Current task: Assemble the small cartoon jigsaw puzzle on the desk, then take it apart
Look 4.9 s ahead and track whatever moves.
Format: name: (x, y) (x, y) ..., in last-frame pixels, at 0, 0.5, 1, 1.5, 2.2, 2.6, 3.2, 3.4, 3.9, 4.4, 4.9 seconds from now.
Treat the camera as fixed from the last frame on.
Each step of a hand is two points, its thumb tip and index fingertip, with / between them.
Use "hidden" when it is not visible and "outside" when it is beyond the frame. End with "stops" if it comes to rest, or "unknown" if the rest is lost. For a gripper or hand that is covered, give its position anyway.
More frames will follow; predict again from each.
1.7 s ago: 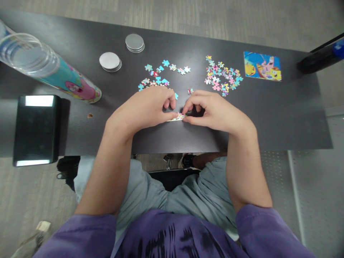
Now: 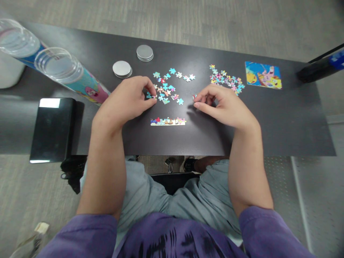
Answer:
yellow and pink jigsaw edge piece: (154, 96) (154, 96) (155, 98) (190, 101) (188, 120) stops
left hand: (153, 102)/(154, 97) (153, 102)/(155, 96) (152, 103)/(155, 98) (188, 101)/(187, 100) (182, 104)/(176, 96) (178, 120)/(177, 116) (179, 120)/(178, 117) (180, 121)/(177, 118) (184, 121)/(178, 118) (173, 103)/(169, 101) (148, 92)/(149, 88)
right hand: (193, 107)/(196, 105) (192, 108)/(199, 102) (192, 104)/(199, 101) (182, 111)/(190, 105) (184, 125)/(191, 119) (183, 128)/(190, 123) (183, 128)/(187, 120) (182, 128)/(187, 120) (182, 126)/(188, 119) (198, 109)/(192, 104) (186, 99)/(182, 80)

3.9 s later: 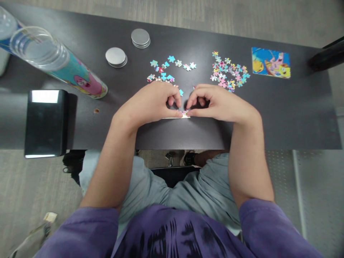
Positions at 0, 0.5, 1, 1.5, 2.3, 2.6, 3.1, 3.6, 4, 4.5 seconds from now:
pink jigsaw corner piece: (174, 87) (174, 87) (174, 87) (174, 87) (174, 87) (174, 87) (174, 88) (173, 89) (173, 89) (183, 90)
left hand: (184, 114)/(178, 111) (172, 94)/(168, 93) (145, 82)/(146, 78) (146, 80)/(150, 80) (156, 88)/(162, 87) (157, 87)/(160, 81) (171, 89)/(176, 88) (170, 94)/(175, 89) (170, 94)/(170, 90) (182, 93)/(181, 91)
right hand: (182, 119)/(189, 111) (199, 101)/(192, 96) (187, 91)/(182, 70) (187, 90)/(184, 72) (185, 91)/(183, 74) (187, 89)/(186, 70) (183, 89)/(181, 74) (181, 91)/(180, 80) (181, 92)/(180, 83) (176, 94)/(184, 90)

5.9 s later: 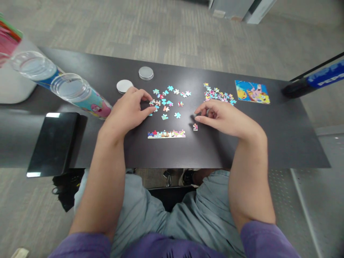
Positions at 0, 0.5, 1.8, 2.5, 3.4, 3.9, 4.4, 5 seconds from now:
pink jigsaw corner piece: (195, 127) (195, 127) hidden (195, 126) (191, 134) stops
pale multicolored jigsaw edge piece: (176, 91) (176, 91) (188, 134) stops
left hand: (152, 109)/(151, 103) (153, 107)/(152, 104) (182, 133)/(179, 115) (184, 133)/(183, 119) (181, 132)/(182, 118) (176, 118)/(176, 110) (157, 111)/(153, 105) (156, 111)/(154, 104)
right hand: (194, 119)/(197, 119) (175, 95)/(175, 91) (188, 137)/(192, 134) (196, 130)/(198, 127) (188, 141)/(192, 135) (188, 136)/(193, 130) (190, 118)/(199, 116) (173, 119)/(176, 110)

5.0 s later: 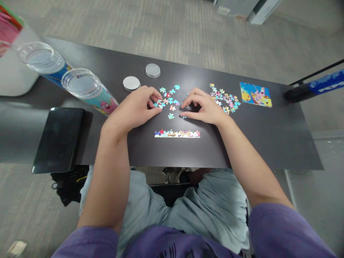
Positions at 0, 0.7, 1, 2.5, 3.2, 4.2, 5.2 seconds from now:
peach and white jigsaw edge piece: (173, 108) (172, 108) (172, 109) (197, 130) stops
pink and white jigsaw edge piece: hidden hidden hidden hidden hidden (159, 99) (193, 116)
left hand: (162, 110)/(160, 103) (171, 109)/(170, 105) (175, 110)/(173, 110) (200, 129)/(201, 126) (163, 99)/(164, 96) (158, 104)/(160, 99) (194, 116)/(197, 118)
right hand: (178, 118)/(182, 109) (182, 113)/(186, 107) (181, 113)/(186, 108) (189, 94)/(191, 93) (189, 93)/(190, 98) (191, 95)/(193, 101) (191, 92)/(190, 93)

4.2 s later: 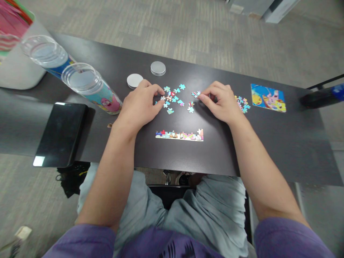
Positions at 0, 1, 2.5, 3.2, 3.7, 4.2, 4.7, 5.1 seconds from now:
pink and white jigsaw edge piece: (163, 98) (198, 118) (202, 127) stops
left hand: (162, 104)/(163, 98) (199, 118)/(201, 120) (200, 125)/(200, 129) (201, 127)/(202, 128) (200, 127)/(202, 127) (199, 127)/(201, 128) (173, 99)/(168, 97) (170, 102)/(167, 100)
right hand: (197, 95)/(198, 102) (196, 92)/(196, 94) (195, 95)/(194, 95) (193, 96)/(195, 97) stops

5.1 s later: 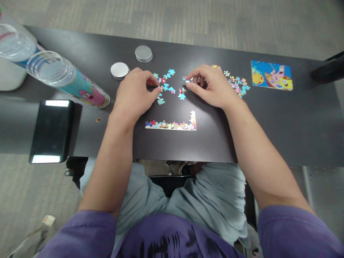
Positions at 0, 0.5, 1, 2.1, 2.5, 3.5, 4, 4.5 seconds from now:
pastel jigsaw edge piece: (161, 88) (184, 90) (193, 103) (192, 108) (191, 108) stops
left hand: (160, 90)/(157, 89) (183, 95)/(180, 93) (191, 126)/(187, 117) (191, 124)/(189, 119) (191, 124)/(188, 118) (192, 124)/(188, 119) (161, 99)/(157, 95) (156, 125)/(152, 111)
right hand: (185, 86)/(186, 83) (178, 92)/(183, 90) (188, 109)/(196, 101) (188, 109)/(191, 105) (191, 106)/(195, 105) (191, 106)/(195, 104) (193, 84)/(201, 85) (191, 89)/(195, 88)

